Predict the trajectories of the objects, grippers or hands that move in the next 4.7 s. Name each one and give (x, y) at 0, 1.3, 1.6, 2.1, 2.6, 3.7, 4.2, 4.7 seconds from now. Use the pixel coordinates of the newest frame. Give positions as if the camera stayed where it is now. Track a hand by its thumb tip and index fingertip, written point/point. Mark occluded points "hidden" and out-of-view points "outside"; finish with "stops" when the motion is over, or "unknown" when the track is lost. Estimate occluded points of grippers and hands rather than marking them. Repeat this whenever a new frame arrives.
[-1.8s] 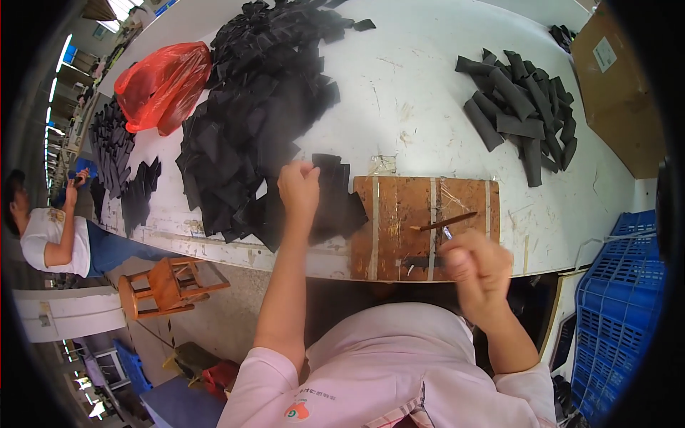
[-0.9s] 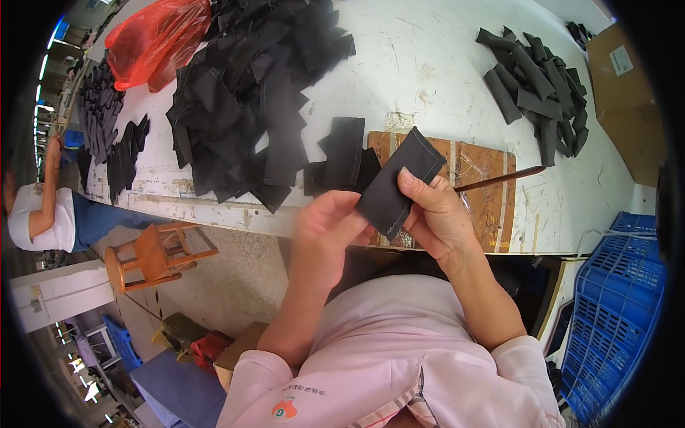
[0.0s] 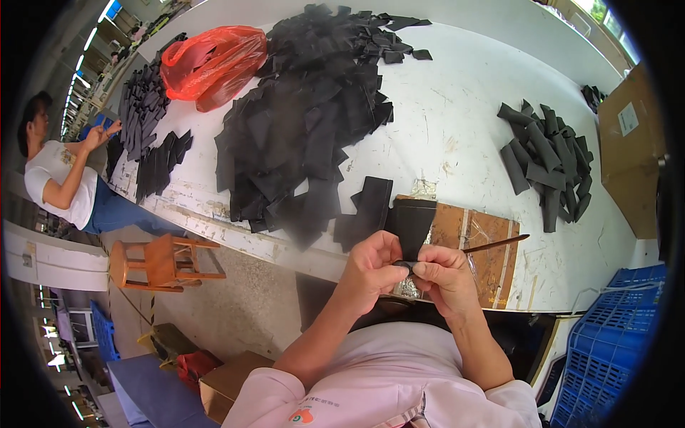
black fabric sleeve: (410, 230) (487, 314) (490, 233) (479, 238) (474, 241) (498, 244) (485, 234) (488, 218)
left hand: (404, 266)/(402, 249) (463, 318)/(487, 267) (471, 224)/(490, 200) (455, 231)/(470, 210) (457, 220)/(472, 211) (498, 261)/(504, 246) (480, 226)/(490, 219) (419, 192)/(419, 184)
right hand: (415, 269)/(420, 266) (504, 292)/(498, 297) (508, 222)/(503, 241) (501, 226)/(491, 244) (495, 220)/(488, 241) (474, 258)/(475, 255) (480, 257)/(496, 257) (492, 251)/(496, 259)

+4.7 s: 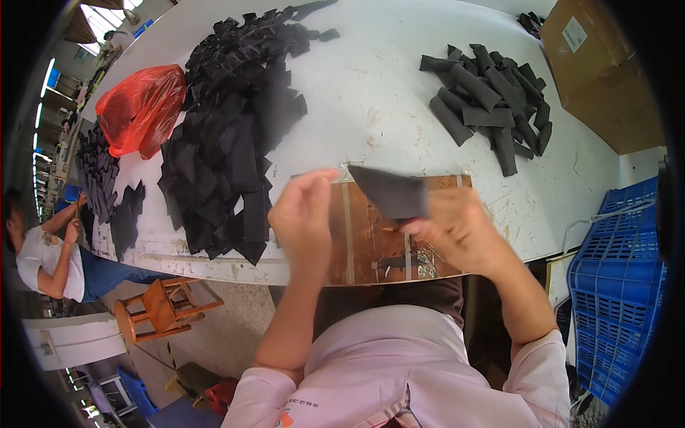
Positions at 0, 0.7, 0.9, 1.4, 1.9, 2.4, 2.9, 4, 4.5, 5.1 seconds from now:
black fabric sleeve: (299, 199) (297, 199) (324, 233) (344, 252) (356, 252) (335, 252) (344, 259) (402, 213) (382, 189) (365, 205)
left hand: (324, 184)/(324, 174) (283, 188)/(275, 189) (317, 216)/(313, 210) (319, 247)/(329, 246) (342, 258)/(344, 256) (350, 261)/(347, 260) (346, 260)/(340, 243) (370, 195)/(406, 168) (355, 190)/(377, 163) (365, 227)/(365, 214)
right hand: (408, 228)/(426, 231) (335, 257)/(349, 246) (331, 242)/(339, 222) (368, 248)/(360, 236) (373, 257)/(366, 242) (354, 264)/(355, 253) (356, 257)/(355, 264) (435, 185)/(433, 213) (402, 185)/(410, 209) (390, 236)/(422, 224)

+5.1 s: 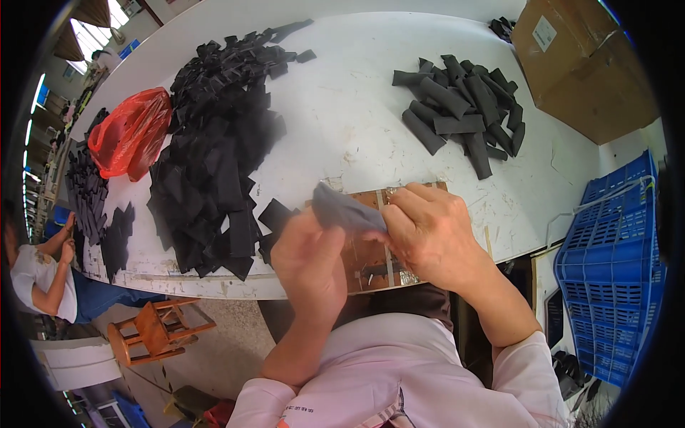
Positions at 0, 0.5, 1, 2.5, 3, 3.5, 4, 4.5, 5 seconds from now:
black fabric sleeve: (347, 212) (389, 218) (398, 233) (464, 97) stops
black fabric sleeve: (268, 246) (268, 246) (268, 246) (320, 235) (322, 250) (300, 230) (317, 242) (344, 281) (376, 212)
left hand: (347, 230)/(346, 218) (405, 226)/(402, 216) (393, 224)/(399, 205) (271, 246)/(273, 234) (303, 251)/(307, 247) (311, 260)/(301, 254) (291, 261)/(288, 250) (339, 274)/(333, 256) (350, 205)/(367, 172)
right hand: (372, 240)/(401, 226) (381, 235)/(384, 228) (386, 241)/(393, 233) (335, 248)/(327, 232) (336, 260)/(335, 243) (332, 254)/(329, 240) (317, 262)/(321, 273) (346, 274)/(353, 267) (400, 186)/(400, 213)

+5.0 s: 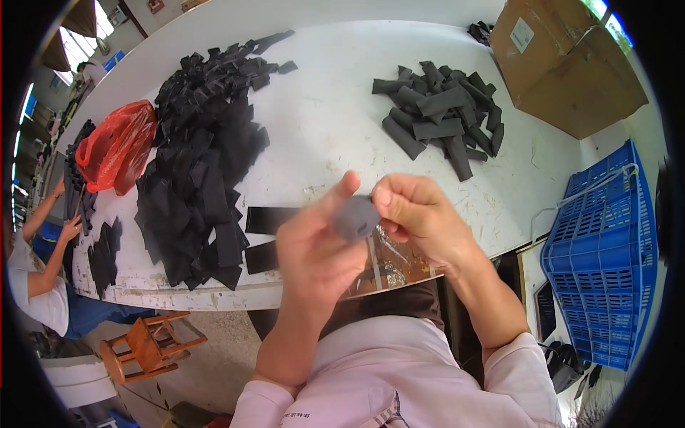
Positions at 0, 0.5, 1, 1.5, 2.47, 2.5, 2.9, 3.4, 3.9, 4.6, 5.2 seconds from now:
black fabric sleeve: (356, 217) (357, 229) (339, 222) (375, 221) (446, 110) stops
black fabric sleeve: (274, 220) (274, 220) (274, 220) (274, 220) (271, 219) (270, 220) (310, 246) (316, 261) (319, 254) (309, 255) (308, 256)
left hand: (330, 211)/(345, 178) (331, 233)/(342, 211) (317, 234)/(320, 225) (378, 219)/(373, 210) (266, 214)/(261, 204) (264, 215)/(258, 206) (292, 246)/(290, 243) (283, 270)/(293, 265) (300, 277)/(305, 271) (307, 269)/(305, 268) (298, 278)/(293, 267)
right hand: (377, 190)/(379, 215) (365, 214)/(369, 232) (356, 237)/(388, 235) (365, 235)/(370, 227) (392, 222)/(392, 223) (366, 260)/(373, 257) (301, 267)/(304, 246) (339, 265)/(329, 254) (337, 264)/(330, 252) (320, 277)/(319, 266) (317, 281)/(323, 286)

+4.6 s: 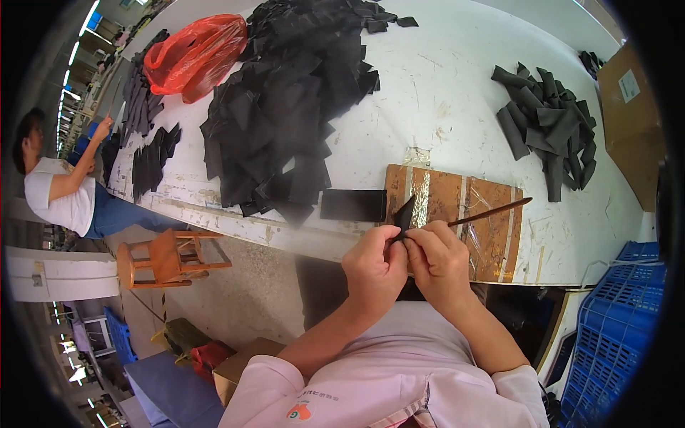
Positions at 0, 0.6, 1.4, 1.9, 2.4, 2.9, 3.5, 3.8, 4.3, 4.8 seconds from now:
black fabric sleeve: (402, 219) (406, 221) (444, 249) (460, 294) (467, 181) (464, 209) (485, 222) (473, 220) (443, 208) (482, 213)
left hand: (395, 235)/(395, 232) (384, 241)/(386, 227) (437, 250)/(437, 208) (511, 268)/(553, 177) (457, 172)/(480, 148) (477, 206)/(491, 181) (515, 228)/(514, 210) (511, 222)/(515, 208) (473, 182)/(475, 176) (488, 223)/(492, 213)
right hand: (406, 246)/(411, 235) (407, 251)/(409, 258) (470, 256)/(473, 260) (558, 232)/(544, 250) (503, 175)/(496, 201) (489, 190)/(488, 200) (478, 224)/(489, 222) (470, 222)/(475, 219) (462, 229)/(489, 229) (491, 224)/(493, 213)

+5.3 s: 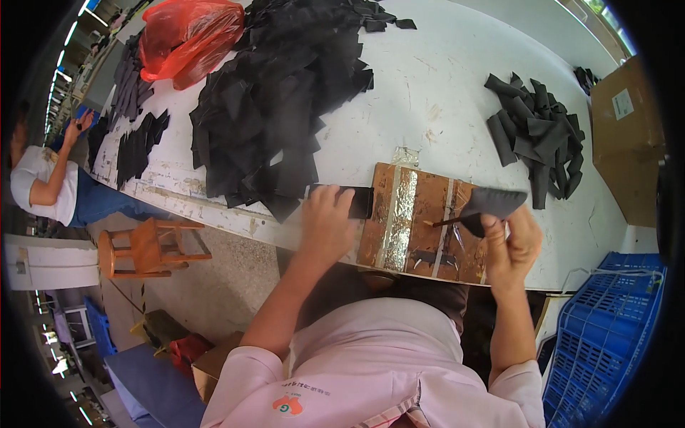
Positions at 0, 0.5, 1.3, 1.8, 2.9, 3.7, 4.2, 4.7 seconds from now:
black fabric sleeve: (490, 205) (544, 129) stops
black fabric sleeve: (342, 201) (412, 249) (412, 242) (392, 212) (475, 265) (496, 216) (494, 221) (472, 200)
left hand: (350, 221)/(350, 193) (415, 232)/(412, 234) (398, 251)/(396, 245) (389, 243)/(386, 232) (463, 246)/(457, 234) (469, 209)/(478, 199) (501, 228)/(502, 215) (471, 193)/(485, 189)
right hand: (485, 217)/(491, 197) (420, 251)/(407, 247) (420, 251)/(433, 244) (415, 240)/(416, 235) (485, 245)/(489, 246) (500, 209)/(496, 203) (464, 227)/(470, 227) (458, 223)/(476, 225)

